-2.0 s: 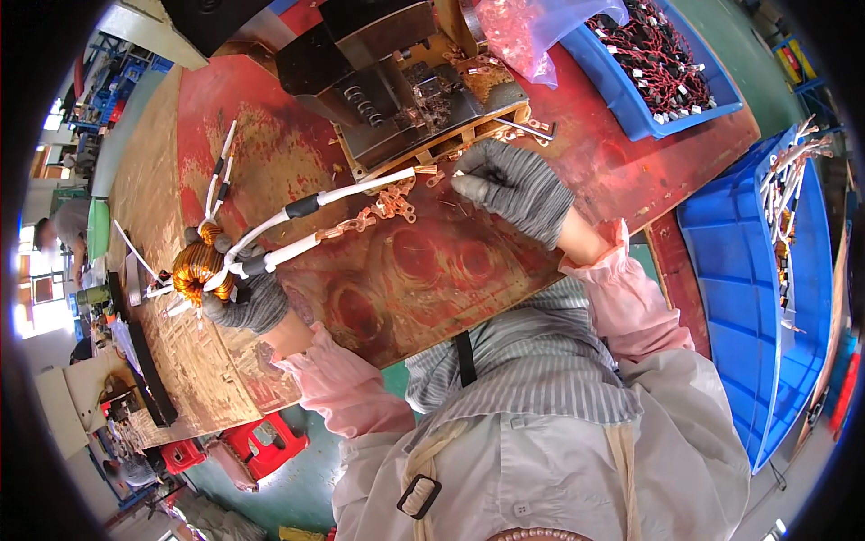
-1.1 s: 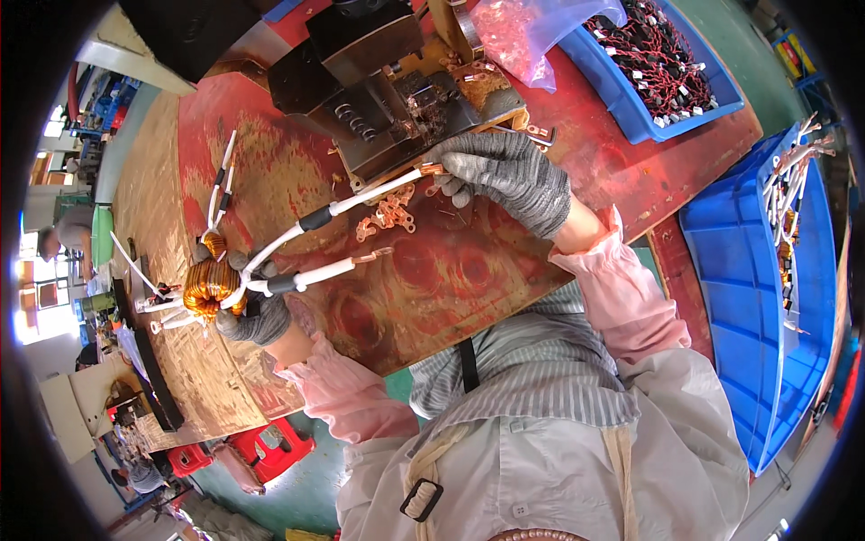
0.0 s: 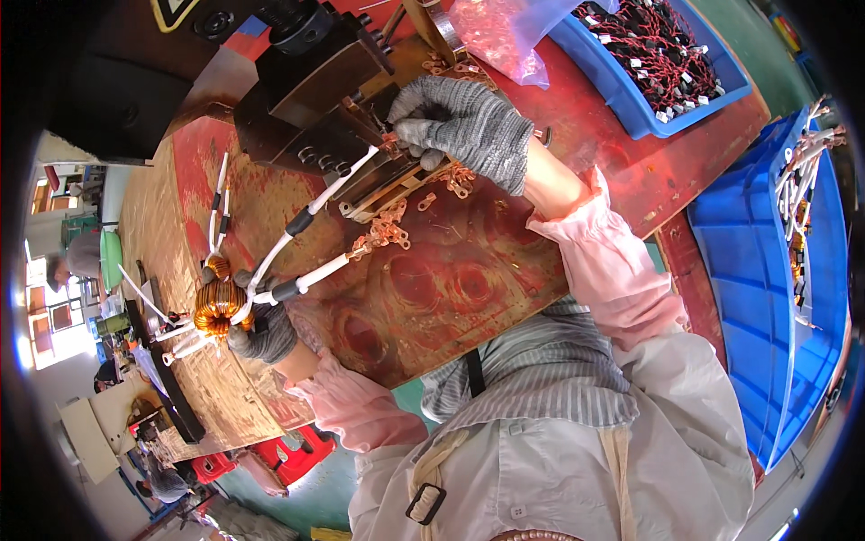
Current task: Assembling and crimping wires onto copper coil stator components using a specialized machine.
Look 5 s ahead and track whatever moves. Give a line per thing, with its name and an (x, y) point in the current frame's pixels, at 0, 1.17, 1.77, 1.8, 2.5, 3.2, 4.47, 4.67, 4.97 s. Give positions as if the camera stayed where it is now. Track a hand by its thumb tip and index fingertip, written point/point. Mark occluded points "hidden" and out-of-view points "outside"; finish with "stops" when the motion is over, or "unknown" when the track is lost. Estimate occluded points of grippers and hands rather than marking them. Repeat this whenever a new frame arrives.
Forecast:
copper coil with white leads: (220, 308) (219, 307) (211, 313) (212, 314) (232, 313) (272, 451) hidden hidden hidden
copper coil with white leads: (218, 266) (218, 266) (218, 266) (218, 266) (218, 266) hidden (215, 271) (215, 274) (213, 287)
copper ring terminal: (391, 139) (378, 136) (427, 198) (427, 198) hidden hidden hidden hidden hidden
left hand: (235, 334)/(211, 273) (229, 334)/(209, 273) (222, 351)/(199, 282) (222, 351)/(199, 283) (234, 332)/(234, 274) (471, 449)/(442, 229) (233, 271)/(206, 266) (235, 266)/(213, 257) (235, 297)/(213, 278)
right hand: (403, 131)/(394, 122) (428, 89)/(428, 79) (467, 153)/(449, 175) (457, 164)/(442, 193) (489, 320)/(501, 316) (420, 460)/(397, 434) unknown

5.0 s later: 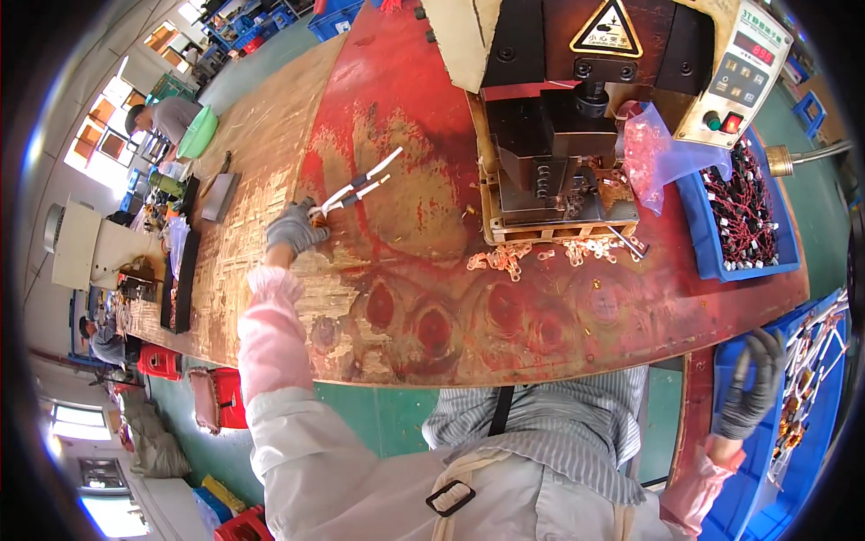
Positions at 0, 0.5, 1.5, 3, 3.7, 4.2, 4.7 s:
copper coil with white leads: (305, 219) (411, 382) (449, 280) (399, 222) stops
left hand: (322, 240)/(310, 212) (423, 398)/(429, 338) (456, 331)/(482, 263) (423, 251)/(442, 208) (419, 258)/(434, 204) stops
right hand: (745, 352)/(751, 338) (454, 395)/(438, 356) (523, 326)/(519, 293) (559, 272)/(549, 261) (575, 252)/(572, 243) (579, 247)/(569, 231) (587, 229)/(574, 216)

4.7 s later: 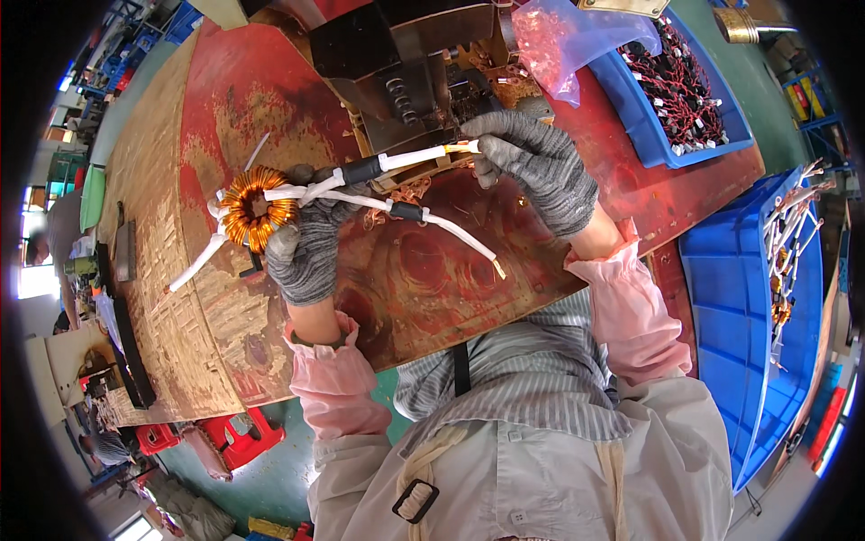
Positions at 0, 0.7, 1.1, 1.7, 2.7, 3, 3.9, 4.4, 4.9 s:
copper coil with white leads: (258, 207) (261, 216) (257, 215) (257, 211) (258, 226) (262, 236) (213, 265) (226, 265) (210, 261)
copper ring terminal: (464, 146) (444, 115) hidden hidden (445, 140) (477, 200) (400, 355) (415, 367) (397, 331)
left hand: (288, 240)/(295, 169) (292, 229)/(296, 179) (284, 223)/(290, 181) (280, 222)/(289, 182) (288, 256)/(281, 176) (299, 272)/(282, 176) (238, 342)/(246, 252) (238, 334)/(242, 245) (224, 315)/(229, 231)
right hand: (490, 142)/(470, 130) (460, 111)/(454, 100) (452, 102)/(444, 91) (456, 92)/(456, 79) (486, 237)/(482, 221) (486, 264)/(468, 287) (550, 224)/(520, 254) (510, 273)/(520, 309) (551, 186)/(533, 197)

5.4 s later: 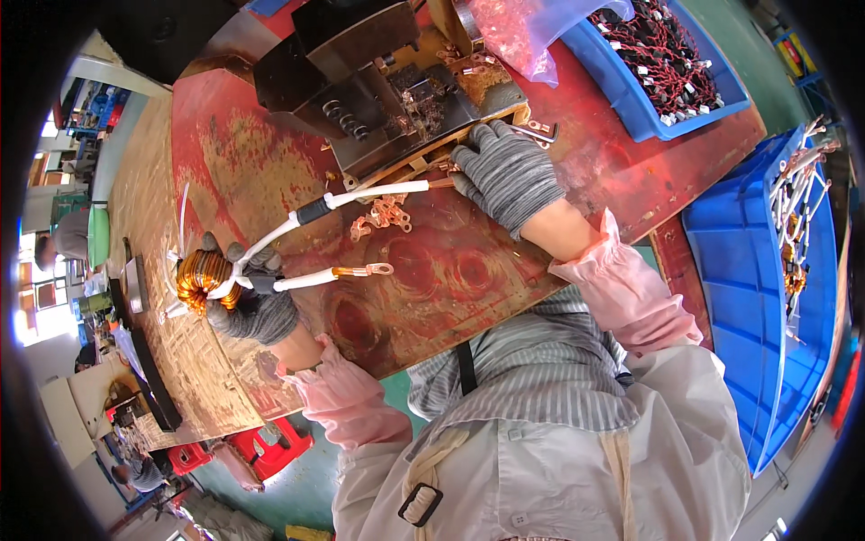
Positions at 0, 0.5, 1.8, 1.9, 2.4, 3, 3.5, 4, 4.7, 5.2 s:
copper coil with white leads: (205, 280) (204, 280) (208, 277) (206, 280) (200, 286) (202, 278) (202, 278) (202, 279) (200, 284) (222, 256)
copper ring terminal: (374, 269) (371, 268) (376, 250) (371, 247) (339, 218) (322, 202) (317, 202) (316, 203) (307, 252) (368, 267)
copper ring terminal: hidden (454, 165) (440, 174) (432, 164) (405, 124) (401, 110) hidden hidden (406, 147) hidden
left hand: (210, 311)/(213, 236) (207, 312)/(214, 235) (212, 304)/(215, 231) (210, 312)/(212, 236) (204, 316)/(196, 251) (206, 303)/(201, 246) (205, 301)/(198, 251) (205, 303)/(198, 251) (207, 314)/(202, 241) (218, 284)/(224, 236)
right hand: (463, 178)/(467, 154) (465, 172)/(463, 158) (457, 176)/(442, 164) (450, 161)/(437, 149) (421, 110)/(414, 103) (412, 101)/(408, 94) (413, 92)/(411, 85) (448, 64)/(443, 67) (466, 83)/(455, 98) (465, 247)/(461, 271)

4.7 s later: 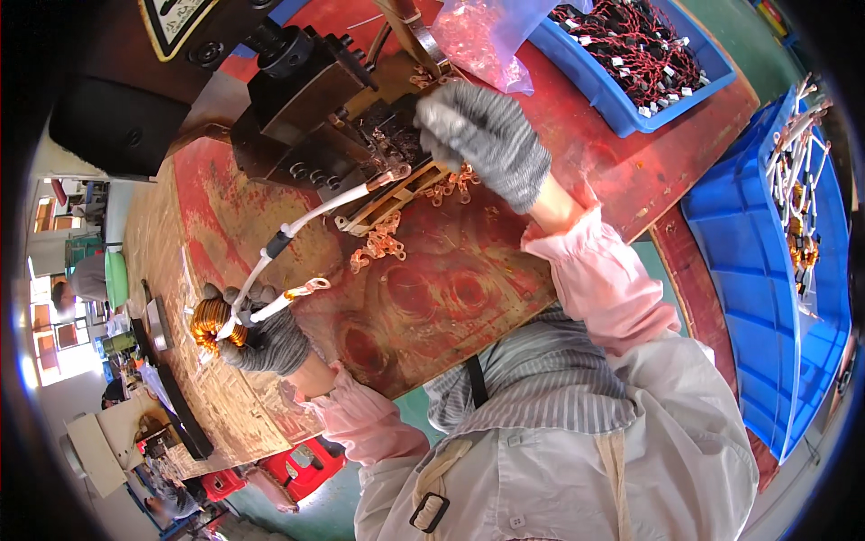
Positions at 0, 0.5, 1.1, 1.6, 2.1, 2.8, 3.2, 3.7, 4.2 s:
copper coil with white leads: (216, 325) (231, 301) (288, 349) (318, 382) (320, 374) (323, 365) (317, 367) (322, 376) (439, 364)
copper ring terminal: (311, 287) (371, 294) (417, 297) (404, 352) (409, 373) (422, 353) (429, 344) (420, 303) (599, 272)
copper ring terminal: (392, 176) hidden hidden hidden hidden hidden (477, 355) (464, 275) (683, 195)
left hand: (225, 352)/(213, 285) (233, 322)/(234, 278) (297, 341)/(308, 344) (303, 300)/(293, 305) (301, 300)/(296, 308) (304, 298)/(299, 305) (336, 368)/(303, 339) (346, 375)/(308, 348) (475, 375)/(433, 337)
right hand: (428, 114)/(423, 128) (450, 273)/(452, 294) (446, 333)/(450, 340) (459, 368)/(475, 385) (470, 389)/(488, 401) (417, 383)/(424, 376) (557, 325)/(560, 315) (473, 408)/(459, 383) (440, 379)/(429, 330)

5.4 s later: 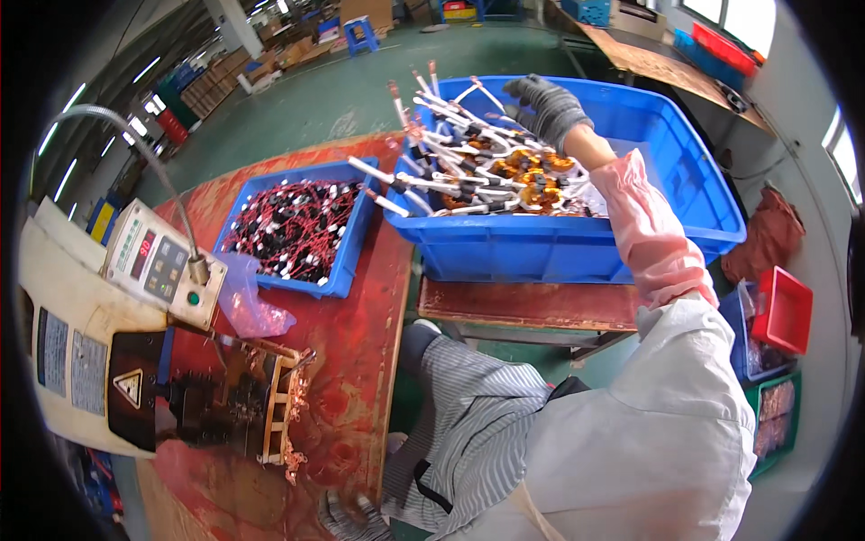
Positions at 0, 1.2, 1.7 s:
left hand: (362, 499)/(334, 495) outside outside
right hand: (508, 114)/(506, 92) (361, 457)/(351, 453) (360, 517)/(356, 512)

